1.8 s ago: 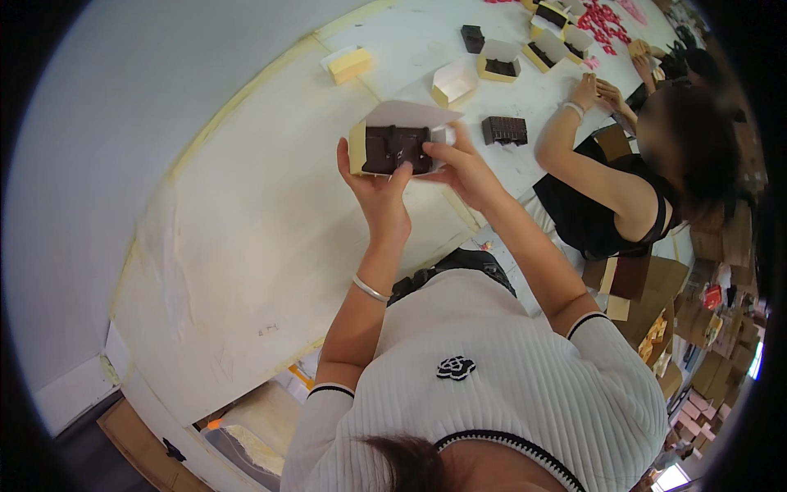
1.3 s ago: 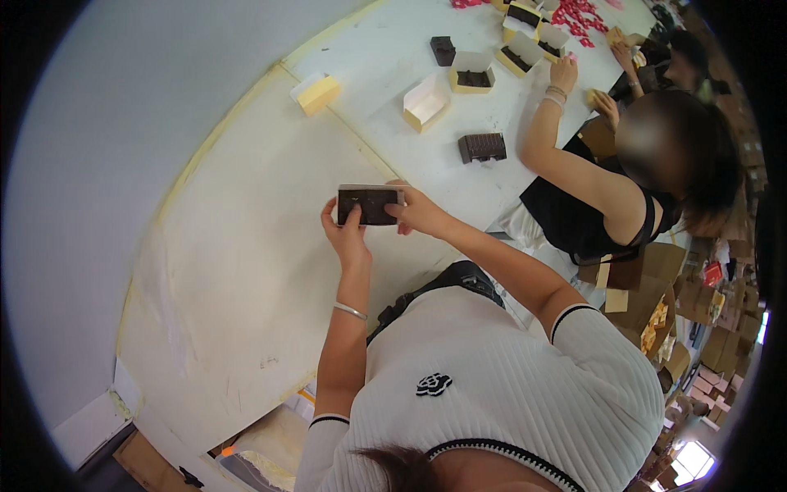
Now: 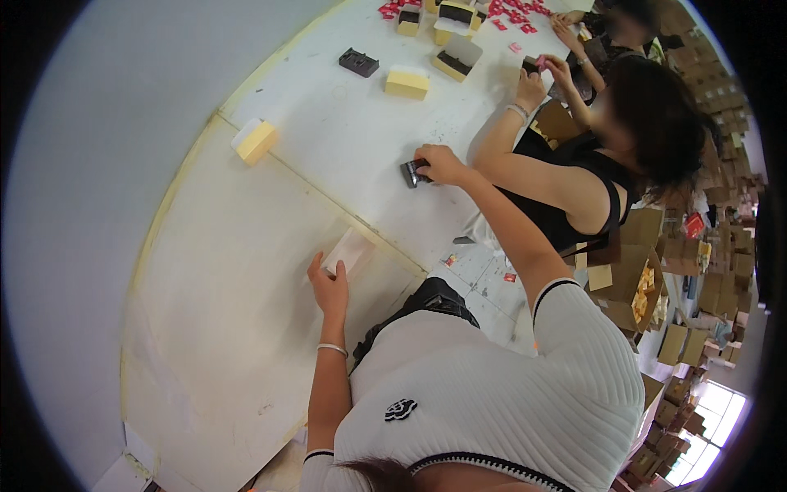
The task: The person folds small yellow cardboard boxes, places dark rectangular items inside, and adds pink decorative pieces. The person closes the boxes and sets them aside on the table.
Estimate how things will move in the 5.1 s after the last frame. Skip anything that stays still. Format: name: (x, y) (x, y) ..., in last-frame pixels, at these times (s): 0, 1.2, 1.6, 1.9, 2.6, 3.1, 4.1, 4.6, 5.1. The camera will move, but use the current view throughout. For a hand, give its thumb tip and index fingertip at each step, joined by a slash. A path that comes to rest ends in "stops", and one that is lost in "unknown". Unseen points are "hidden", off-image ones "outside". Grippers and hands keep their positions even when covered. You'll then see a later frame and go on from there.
small yellow cardboard box: (348, 253) (360, 258) (345, 264) (346, 254) (371, 290) (377, 302) (323, 313) (308, 327) (304, 318)
dark brown plastic tray: hidden (384, 301) (368, 292) (338, 275) (372, 303) (378, 315) (325, 355) (306, 359) (302, 341)
left hand: (338, 264)/(321, 253) (372, 299)/(361, 273) (348, 296)/(304, 267) (343, 266)/(325, 250) (346, 282)/(349, 276) (353, 293)/(359, 289) (321, 279)/(287, 256) (303, 269)/(275, 244) (333, 270)/(286, 232)
right hand: (420, 171)/(418, 162) (369, 260)/(351, 252) (394, 284)/(379, 260) (371, 268)/(354, 252) (383, 304)/(368, 282) (384, 310)/(375, 291) (368, 238)/(348, 213) (370, 259)/(346, 233) (363, 240)/(342, 207)

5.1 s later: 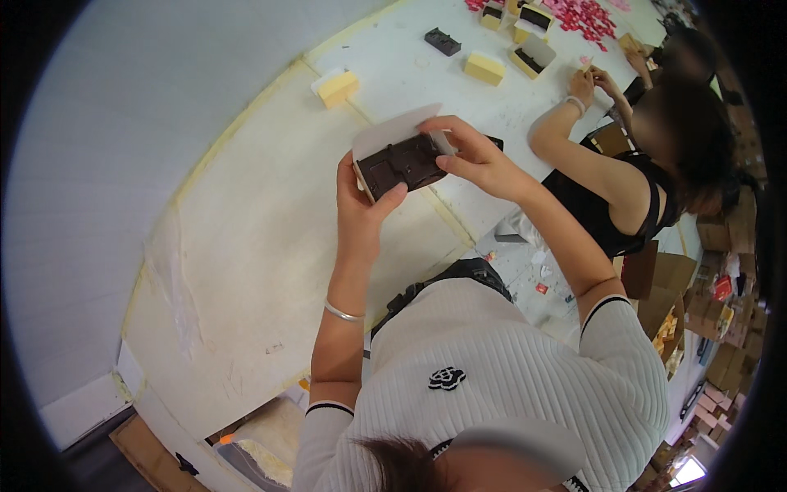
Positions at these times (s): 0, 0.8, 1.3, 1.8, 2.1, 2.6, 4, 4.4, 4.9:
small yellow cardboard box: (484, 68) (484, 68) (484, 68) (439, 71) (461, 81) (505, 63) stops
small yellow cardboard box: (401, 160) (403, 196) (478, 109) (496, 110) stops
small yellow cardboard box: (337, 89) (337, 89) (337, 89) (337, 89) (337, 89) (335, 96) (394, 220) (389, 220) (433, 227)
dark brown plastic tray: hidden hidden hidden (437, 68) (454, 69) hidden hidden hidden hidden
dark brown plastic tray: (401, 166) (403, 199) (479, 112) (495, 114) stops
dark brown plastic tray: hidden hidden hidden hidden hidden hidden hidden (455, 152) (433, 238)
left hand: (405, 184)/(366, 147) (402, 207)/(376, 189) (385, 196)/(362, 185) (382, 183)/(367, 171) (385, 172)/(366, 159) (346, 198)/(330, 195) (381, 230)/(367, 218) (376, 225)/(359, 215) (420, 230)/(414, 208)
right hand: (437, 166)/(424, 133) (419, 197)/(420, 187) (492, 98)/(499, 82) (452, 81)/(441, 74) (461, 87)/(453, 67) (349, 113)/(333, 102) (461, 170)/(463, 168) (457, 157)/(457, 151) (433, 228)/(429, 224)

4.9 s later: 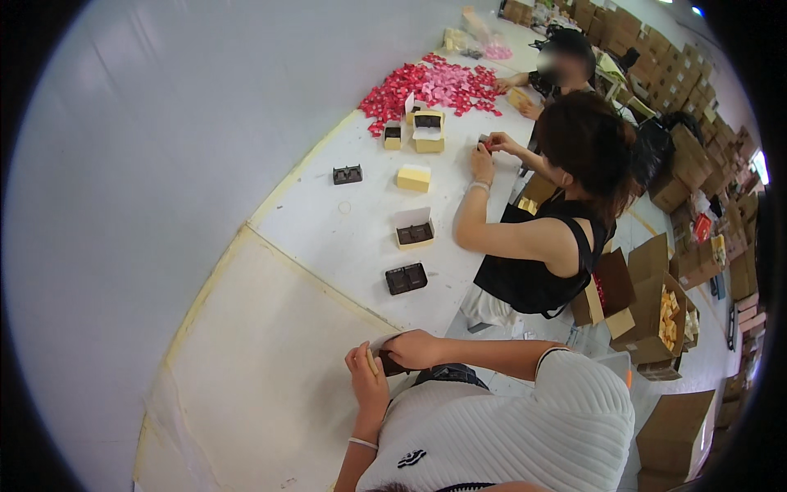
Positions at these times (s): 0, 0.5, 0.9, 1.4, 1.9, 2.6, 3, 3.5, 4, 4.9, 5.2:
small yellow cardboard box: (385, 354) (393, 369) (389, 378) (379, 387) (386, 381) (344, 337) (337, 335) (338, 322) (319, 351) (379, 165) (379, 165)
dark brown plastic tray: (393, 360) (402, 376) (393, 376) (383, 384) (386, 377) (355, 328) (351, 328) (338, 323) (314, 353) (379, 168) (379, 168)
left hand: (376, 359)/(366, 343) (382, 371)/(369, 357) (367, 377)/(361, 367) (362, 379)/(363, 371) (366, 379)/(366, 368) (323, 347)/(315, 330) (328, 351)/(294, 332) (332, 354)/(316, 328) (324, 356)/(336, 346) (326, 378)/(334, 371) (310, 399)/(321, 385)
right hand: (390, 353)/(387, 350) (385, 365)/(390, 362) (410, 390)/(386, 369) (405, 392)/(390, 381) (406, 386)/(396, 380) (369, 354)/(362, 349) (373, 350)/(360, 346) (367, 355)/(362, 352) (356, 379)/(357, 373) (357, 244)/(351, 230) (385, 347)/(376, 339)

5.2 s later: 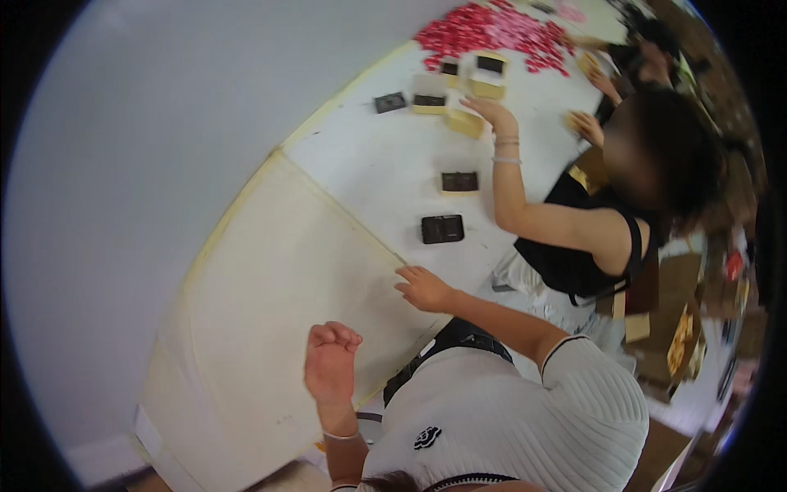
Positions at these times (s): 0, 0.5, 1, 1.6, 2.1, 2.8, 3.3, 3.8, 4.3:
stack of dark plastic trays: (443, 229) (443, 229) (443, 229) (443, 229) (443, 229) (443, 229) (443, 229) (443, 229) (418, 220)
right hand: (406, 296)/(398, 286) (422, 300)/(414, 290) (426, 292)/(419, 276) (440, 293)/(438, 271) (440, 297)/(438, 273) (419, 305)/(416, 286) (453, 328)/(451, 314) (460, 302)/(456, 284) (430, 232)/(415, 210)

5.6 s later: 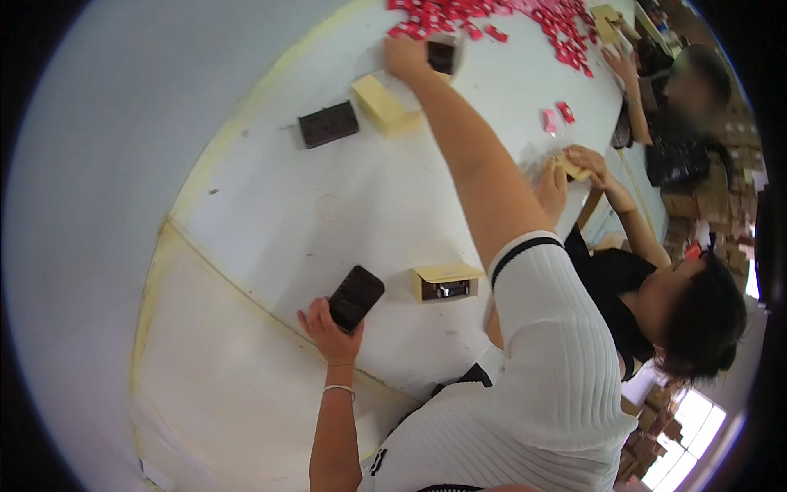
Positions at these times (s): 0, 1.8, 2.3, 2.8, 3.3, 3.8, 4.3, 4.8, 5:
small yellow cardboard box: (445, 283) (445, 283) (445, 283) (445, 283) (441, 267) (435, 294) stops
dark brown plastic tray: (445, 289) (445, 289) (445, 289) (445, 289) (441, 269) (435, 295) stops
stack of dark plastic trays: (355, 296) (378, 333) (366, 387) (285, 340) stops
pink wrapped candy: hidden (420, 335) (405, 323) (438, 328) (443, 294) (441, 294) (440, 316) (423, 302) (422, 301)
red wrapped candy: hidden (433, 348) (444, 339) (453, 331) (454, 315) (455, 309) (461, 337) (467, 332) (469, 330)
left hand: (360, 317)/(326, 298) (387, 358)/(360, 336) (358, 433)/(339, 395) (365, 349)/(317, 341) (423, 277)/(409, 247) (424, 308)/(405, 288) stops
right hand: (384, 54)/(389, 47) (425, 337)/(414, 328) (411, 331)/(406, 322) (438, 334)/(437, 320) (447, 301)/(441, 287) (448, 295)/(439, 285) (452, 320)/(442, 309) (431, 302)/(430, 297) (432, 302)/(433, 298)

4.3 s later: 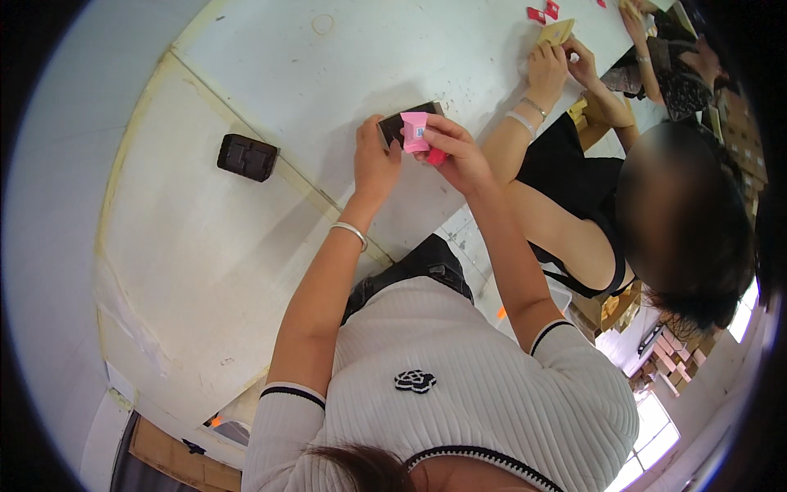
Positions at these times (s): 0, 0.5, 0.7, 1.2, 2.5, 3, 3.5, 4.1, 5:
small yellow cardboard box: (409, 125) (414, 127) (413, 126) (416, 126) (413, 119) (411, 112) (409, 112) (384, 148) (284, 326)
dark brown plastic tray: (409, 127) (414, 128) (413, 127) (418, 126) (415, 119) (412, 115) (409, 116) (384, 151) (290, 333)
pink wrapped candy: (414, 132) (399, 134) (398, 133) (404, 137) (396, 123) (403, 126) (403, 126) (370, 161) (285, 348)
red wrapped candy: (435, 156) (442, 150) (445, 148) (452, 142) (438, 143) (421, 105) (421, 103) (398, 139) (303, 306)
left hand: (396, 142)/(380, 117) (393, 143)/(382, 116) (396, 144)/(381, 117) (421, 147)/(397, 124) (421, 136)/(417, 128) (400, 134)/(387, 110) (397, 134)/(387, 111) (361, 172)/(357, 143) (276, 349)/(251, 300)
right hand: (426, 131)/(416, 121) (408, 131)/(407, 127) (410, 132)/(411, 130) (464, 129)/(454, 106) (444, 131)/(445, 125) (425, 110)/(429, 108) (420, 105)/(421, 102) (448, 121)/(443, 112) (311, 320)/(270, 238)

